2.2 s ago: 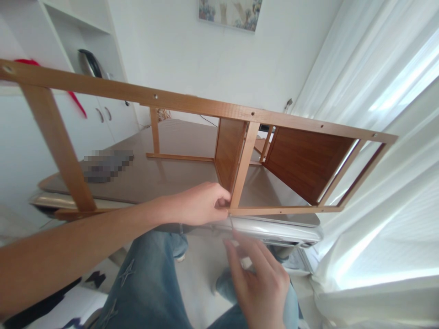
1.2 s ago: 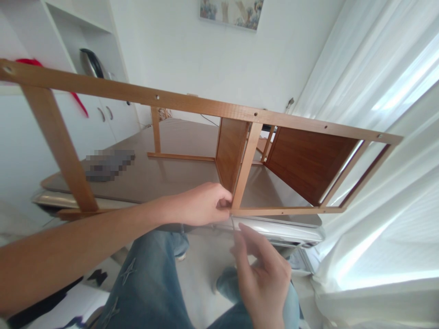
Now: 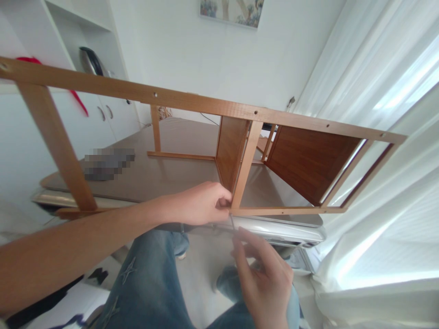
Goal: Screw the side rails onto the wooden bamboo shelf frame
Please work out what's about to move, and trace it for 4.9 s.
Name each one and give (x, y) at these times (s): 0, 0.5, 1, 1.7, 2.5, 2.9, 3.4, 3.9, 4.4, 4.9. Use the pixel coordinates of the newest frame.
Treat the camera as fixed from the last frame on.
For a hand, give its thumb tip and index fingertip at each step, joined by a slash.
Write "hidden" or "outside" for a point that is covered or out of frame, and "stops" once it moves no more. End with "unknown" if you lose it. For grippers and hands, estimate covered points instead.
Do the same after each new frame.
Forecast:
small metal hex key: (233, 225) (234, 227) (234, 227) (228, 239) (235, 243) (233, 243) (233, 243) (233, 242) (233, 241) (236, 240)
left hand: (231, 216)/(231, 221) (230, 215)/(234, 221) (230, 215)/(234, 221) (224, 228)/(222, 233) (225, 229)/(223, 233) (218, 232)/(222, 217) (228, 227)/(225, 214) (228, 227)/(226, 208) (227, 226)/(227, 209) (229, 226)/(230, 207)
right hand: (242, 242)/(239, 234) (242, 241)/(239, 240) (243, 242)/(236, 240) (233, 255)/(229, 250) (239, 256)/(234, 253) (235, 253)/(231, 250) (237, 252)/(231, 251) (237, 252)/(229, 253) (237, 251)/(231, 251) (240, 251)/(237, 250)

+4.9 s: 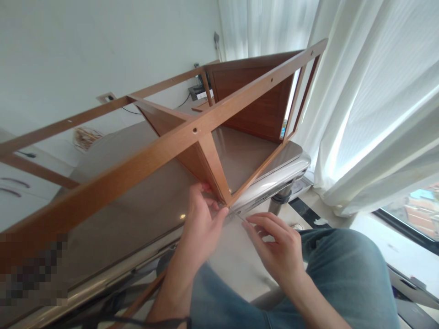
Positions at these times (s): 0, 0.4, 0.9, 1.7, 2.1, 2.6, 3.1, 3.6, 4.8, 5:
right hand: (249, 225)/(246, 225) (249, 225)/(247, 225) (248, 224)/(246, 226) (243, 223)/(243, 224) (245, 221)/(244, 224) (248, 234)/(241, 225) (246, 233)/(240, 225) (243, 231)/(240, 225) (243, 222)/(240, 225) (244, 222)/(240, 226)

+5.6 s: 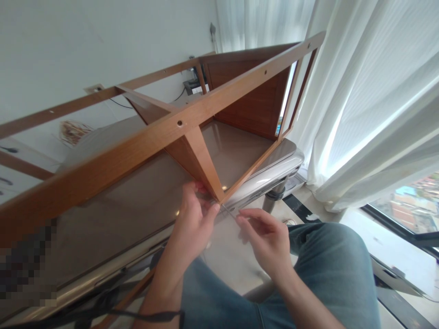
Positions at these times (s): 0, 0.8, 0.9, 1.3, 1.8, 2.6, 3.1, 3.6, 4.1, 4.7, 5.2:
right hand: (239, 219)/(237, 217) (242, 221)/(240, 216) (242, 221)/(240, 216) (241, 223)/(238, 218) (243, 221)/(237, 215) (240, 221)/(238, 219) (239, 220)/(238, 219) (240, 224)/(236, 218) (239, 222)/(235, 219) (239, 231)/(231, 223) (241, 231)/(230, 221)

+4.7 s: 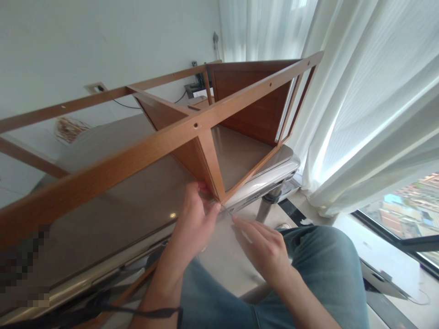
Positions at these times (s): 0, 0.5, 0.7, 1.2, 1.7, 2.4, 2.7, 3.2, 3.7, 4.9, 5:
right hand: (239, 230)/(232, 222) (241, 230)/(231, 220) (239, 230)/(232, 219) (236, 228)/(233, 220) (236, 228)/(233, 221) (235, 227)/(234, 222) (236, 226)/(234, 223) (235, 227)/(235, 223) (235, 224)/(234, 224) (237, 222)/(234, 226) (237, 220)/(234, 225)

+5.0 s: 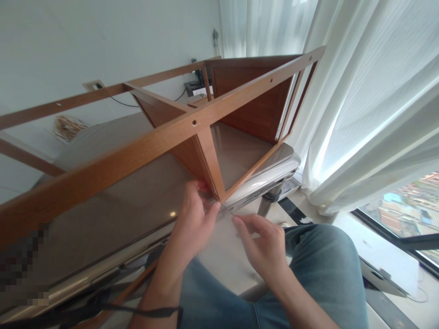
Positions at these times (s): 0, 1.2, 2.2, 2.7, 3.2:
right hand: (236, 219)/(234, 224) (237, 213)/(234, 232) (239, 210)/(235, 229) stops

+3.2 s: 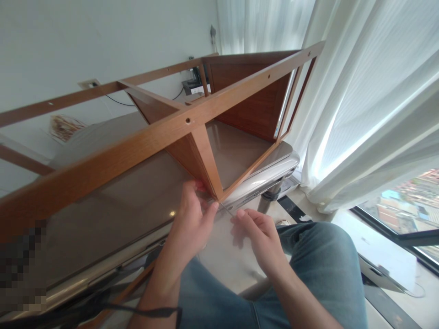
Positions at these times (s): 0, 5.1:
small metal hex key: (230, 212) (241, 227)
left hand: (214, 201)/(205, 186) (72, 177)/(79, 154)
right hand: (240, 208)/(233, 227) (254, 214)/(242, 218)

